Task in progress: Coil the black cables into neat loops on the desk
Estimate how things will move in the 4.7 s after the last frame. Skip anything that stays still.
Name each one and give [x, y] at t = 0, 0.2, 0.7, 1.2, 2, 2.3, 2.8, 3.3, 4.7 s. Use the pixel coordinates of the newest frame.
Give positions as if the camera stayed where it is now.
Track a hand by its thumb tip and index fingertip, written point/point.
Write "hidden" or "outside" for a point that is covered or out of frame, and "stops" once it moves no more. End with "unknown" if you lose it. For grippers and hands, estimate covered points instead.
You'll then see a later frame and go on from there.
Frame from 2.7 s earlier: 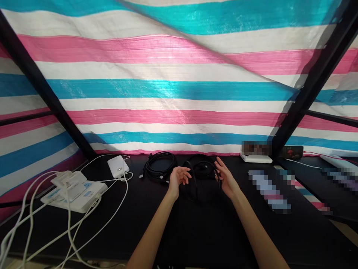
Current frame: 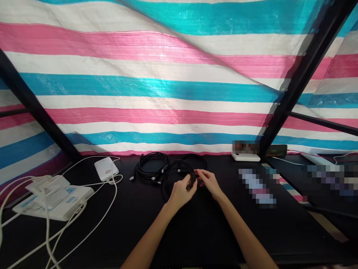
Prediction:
black cable: [178, 179] [169, 168] [161, 185] [163, 178] [171, 178] [172, 172] [170, 172] [163, 169] [176, 172]
left hand: [196, 183]/[196, 185] [184, 173]/[185, 171] [183, 176]/[187, 179] [187, 169]/[190, 173] [190, 172]/[190, 174] [188, 171]/[189, 173] [189, 173]/[193, 182] [176, 168]/[180, 179] [193, 180]/[187, 192]
right hand: [197, 170]/[193, 171] [199, 171]/[198, 168] [195, 176]/[193, 171] [197, 171]/[193, 171] [193, 174]/[192, 177] [200, 172]/[198, 166] [198, 177]/[198, 167] [197, 177]/[196, 170] [195, 176]/[199, 165]

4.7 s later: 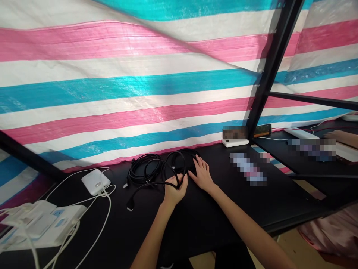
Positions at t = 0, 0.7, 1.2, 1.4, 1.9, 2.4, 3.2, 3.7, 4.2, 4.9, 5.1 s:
black cable: [168, 172] [168, 168] [171, 167] [171, 167] [173, 164] [184, 164] [182, 159] [181, 159] [178, 160] [185, 164] [187, 163]
left hand: [187, 176]/[183, 188] [176, 169]/[178, 172] [168, 165]/[169, 166] [162, 168]/[169, 169] [177, 169]/[188, 175] [196, 180]/[194, 195] [181, 175]/[186, 178] [185, 179]/[187, 181] [177, 177]/[181, 175] [190, 180]/[182, 191] [190, 180]/[184, 186]
right hand: [190, 171]/[192, 159] [206, 157]/[213, 146] [214, 153]/[223, 143] [215, 153]/[224, 142] [212, 155]/[221, 144] [210, 162]/[219, 157] [212, 162]/[219, 153] [212, 158]/[216, 152] [214, 152]/[214, 151] [207, 157]/[194, 157] [202, 161]/[193, 160]

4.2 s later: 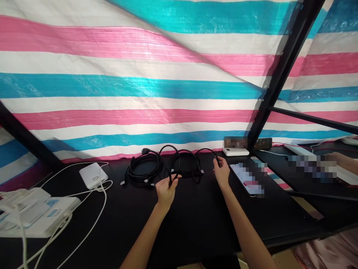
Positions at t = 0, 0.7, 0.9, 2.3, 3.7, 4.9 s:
black cable: [179, 163] [186, 167] [188, 166] [177, 158] [182, 173] [186, 169]
left hand: [177, 179]/[180, 178] [190, 184]/[180, 194] [189, 183]/[183, 189] [165, 165]/[168, 158] [184, 194]/[184, 200] [186, 180]/[184, 185]
right hand: [215, 158]/[215, 158] [208, 162]/[196, 161] [203, 165]/[195, 164] [190, 162]/[190, 160] [173, 175]/[165, 166] [173, 166]/[178, 171]

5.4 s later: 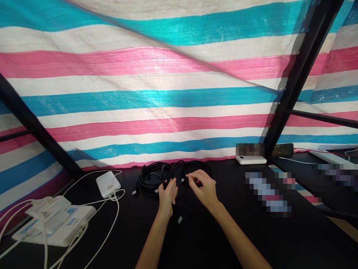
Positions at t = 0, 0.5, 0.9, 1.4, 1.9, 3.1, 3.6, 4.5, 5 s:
black cable: [175, 183] [179, 186] [187, 189] [187, 193] [191, 197] [191, 193] [181, 180] [182, 175] [193, 186]
left hand: [178, 178]/[171, 190] [179, 183]/[173, 192] [192, 202]/[179, 207] [189, 205]/[176, 208] [192, 206]/[174, 210] unknown
right hand: [190, 177]/[186, 177] [194, 170]/[190, 168] [195, 174]/[193, 166] [192, 181]/[189, 173] [195, 182]/[188, 180] [195, 176]/[193, 172] [190, 177]/[200, 193] [192, 176]/[190, 176] [200, 176]/[203, 158]

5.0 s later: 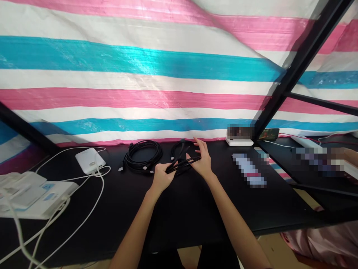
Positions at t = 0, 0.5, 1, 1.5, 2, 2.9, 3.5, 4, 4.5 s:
black cable: [182, 164] [179, 165] [182, 168] [182, 166] [188, 152] [188, 151] [187, 151] stops
left hand: [179, 166]/[178, 171] [172, 159]/[164, 169] [173, 160]/[161, 170] [172, 160]/[165, 166] [171, 159]/[175, 158] [170, 158]/[170, 150] [174, 159]/[163, 147] [186, 166]/[189, 156] [185, 165]/[189, 158]
right hand: [189, 155]/[194, 137] [185, 154]/[187, 160] [190, 149]/[187, 161] [190, 150]/[194, 161] [201, 143]/[202, 153] [200, 146]/[198, 147] [198, 148]/[199, 147] [198, 148]/[198, 146] [205, 148]/[201, 146]

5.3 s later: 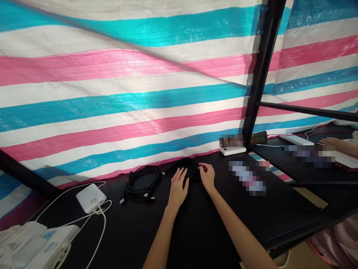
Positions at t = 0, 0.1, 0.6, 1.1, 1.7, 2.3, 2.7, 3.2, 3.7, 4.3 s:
black cable: [143, 182] [143, 182] [143, 182] [143, 182] [143, 182] [143, 182] [144, 183] [138, 180] [130, 179] [144, 172]
left hand: [187, 179]/[188, 169] [182, 177]/[184, 168] [160, 183]/[159, 174] [155, 187]/[157, 179] [157, 181]/[158, 181] [157, 181]/[156, 181] [159, 182]/[157, 184] [141, 181]/[145, 179] [131, 187]/[136, 183] [146, 189]/[148, 186]
right hand: [202, 166]/[199, 164] [203, 166]/[200, 163] [195, 175]/[191, 174] [194, 177]/[191, 176] [194, 175]/[192, 174] [188, 178]/[185, 179] [187, 178]/[184, 179] [185, 180]/[183, 180] [184, 181]/[181, 182] [177, 177]/[172, 181]

